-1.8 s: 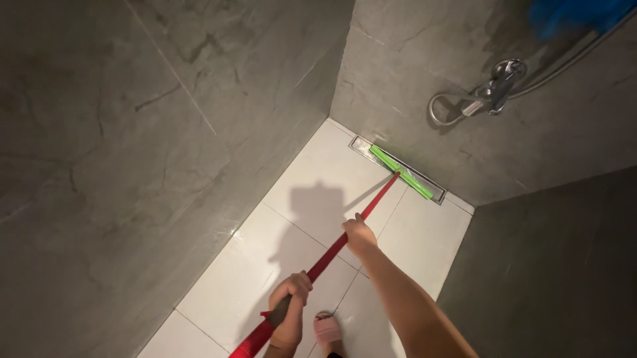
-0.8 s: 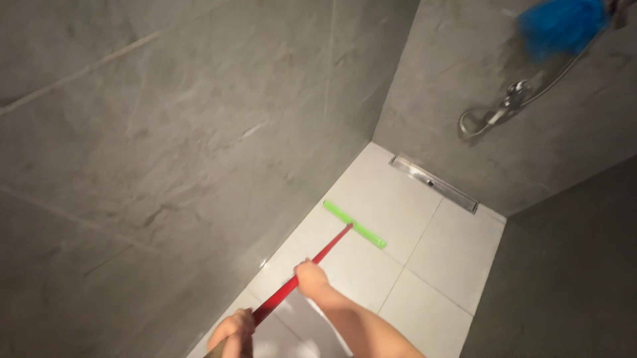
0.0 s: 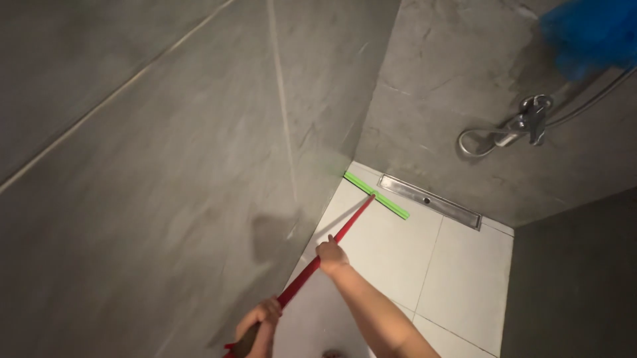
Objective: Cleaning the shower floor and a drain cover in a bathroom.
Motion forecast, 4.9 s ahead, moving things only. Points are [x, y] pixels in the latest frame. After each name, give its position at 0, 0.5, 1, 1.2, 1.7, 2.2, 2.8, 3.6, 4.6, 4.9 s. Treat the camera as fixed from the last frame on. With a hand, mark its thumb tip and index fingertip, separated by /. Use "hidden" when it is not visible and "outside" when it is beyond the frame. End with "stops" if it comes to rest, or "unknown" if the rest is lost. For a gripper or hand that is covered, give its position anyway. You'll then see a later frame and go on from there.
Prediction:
green floor squeegee with red handle: [315, 265] [377, 207] [531, 154] [541, 168] [535, 141] [527, 95] [566, 126] [578, 139] outside outside
left hand: [272, 313]/[267, 324] [399, 226]/[389, 210] [469, 161]/[483, 135] [497, 189]/[503, 153] [492, 158]/[485, 156] [488, 123]/[484, 121] [524, 145]/[517, 145] [537, 160]/[531, 154] [530, 277]/[529, 268] [495, 336]/[493, 324]
right hand: [326, 259]/[319, 255] [371, 195]/[369, 184] [587, 106]/[580, 118] outside outside [618, 45]/[619, 52] outside outside outside outside

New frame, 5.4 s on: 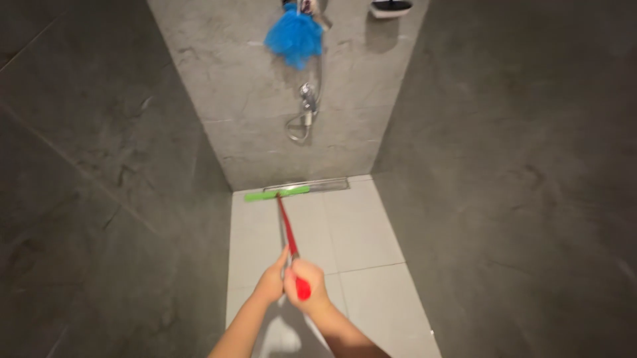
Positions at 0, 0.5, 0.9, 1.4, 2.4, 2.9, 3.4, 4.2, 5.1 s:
green floor squeegee with red handle: [292, 242] [243, 297] [252, 321] outside hidden hidden hidden hidden hidden
left hand: [292, 274]/[286, 244] [284, 264]/[271, 238] [275, 299]/[266, 305] [303, 331]/[294, 336] outside unknown
right hand: [289, 270]/[295, 279] [261, 282]/[267, 299] outside outside unknown

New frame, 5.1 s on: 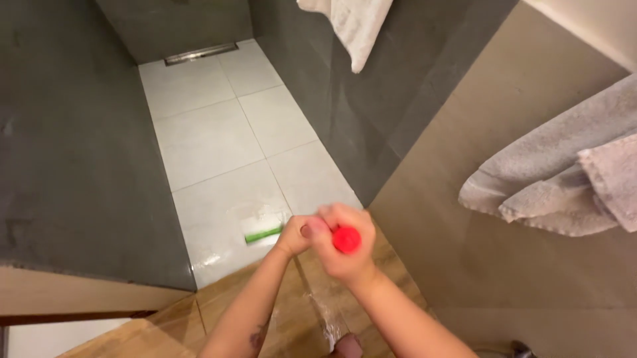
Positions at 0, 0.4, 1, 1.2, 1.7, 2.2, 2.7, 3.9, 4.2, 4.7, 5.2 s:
green floor squeegee with red handle: [306, 231] [280, 257] [190, 301] [196, 292] [181, 283] [153, 262] [162, 189] [129, 18] outside outside outside
left hand: [325, 231]/[323, 231] [303, 250]/[289, 250] [226, 282]/[216, 284] [232, 284]/[223, 281] [222, 265]/[214, 266] [206, 263]/[191, 265] [211, 201]/[198, 206] [162, 52]/[155, 50] [159, 34]/[154, 32] [149, 4]/[144, 3] outside
right hand: [312, 218]/[331, 236] [303, 262]/[318, 285] outside [161, 345]/outside [131, 342]/[152, 352] [140, 298]/[154, 307] [168, 208]/[180, 218] [119, 7]/[125, 13] outside outside outside

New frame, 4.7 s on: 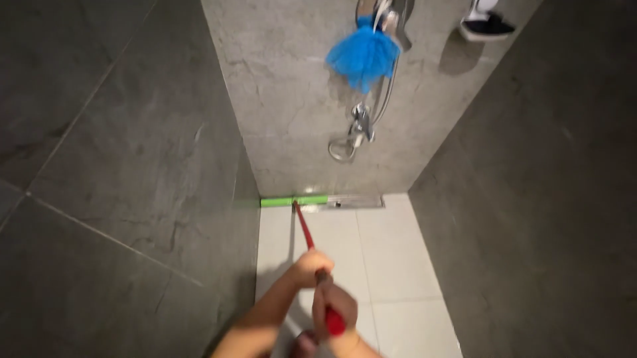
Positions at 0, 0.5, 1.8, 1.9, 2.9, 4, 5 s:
green floor squeegee with red handle: [311, 244] [349, 202] outside outside hidden hidden hidden
left hand: [328, 274]/[321, 269] [364, 212]/[361, 209] outside outside unknown
right hand: [320, 292]/[322, 306] [366, 184]/[372, 205] unknown

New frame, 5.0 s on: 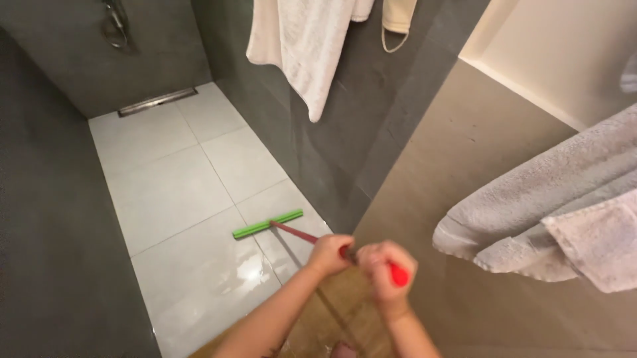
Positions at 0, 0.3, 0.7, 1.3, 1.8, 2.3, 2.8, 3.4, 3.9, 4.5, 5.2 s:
green floor squeegee with red handle: [315, 241] [381, 197] [327, 150] [243, 85] [202, 52] [145, 26] outside [19, 2] [26, 82] [31, 129] [3, 166]
left hand: [352, 255]/[346, 250] [380, 220]/[371, 214] [347, 187]/[339, 185] [276, 122]/[269, 121] [233, 90]/[226, 89] [164, 50]/[156, 42] outside outside outside [7, 123]/outside [65, 167]/[31, 179]
right hand: [371, 255]/[377, 270] [405, 196]/[413, 209] [365, 161]/[372, 171] [270, 87]/[278, 94] [224, 51]/[231, 57] [148, 25]/[154, 28] outside outside [43, 106]/[21, 103] [43, 149]/[27, 159] [69, 171]/[67, 175]

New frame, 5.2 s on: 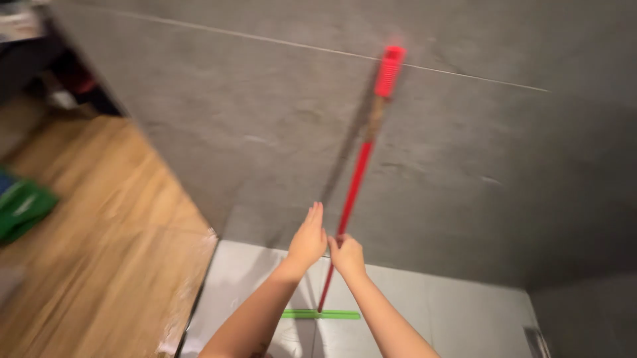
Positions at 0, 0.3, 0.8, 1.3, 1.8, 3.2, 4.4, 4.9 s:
green floor squeegee with red handle: [350, 201] [417, 221] hidden hidden hidden hidden hidden hidden
long metal drain cover grate: hidden hidden [68, 113] [68, 113] [68, 113] [67, 109] [58, 68] [46, 53]
left hand: [319, 231]/[319, 204] [292, 252]/[288, 232] [147, 241]/[134, 225] [113, 163]/[101, 150] [51, 123]/[41, 117] [62, 124]/[59, 123] [59, 58]/[40, 50] [34, 23]/[5, 19]
right hand: [329, 237]/[337, 238] [299, 244]/[305, 236] [156, 216]/[161, 209] [105, 145]/[108, 150] [60, 94]/[59, 100] [51, 93]/[66, 86] [29, 51]/[29, 26] [35, 24]/[38, 27]

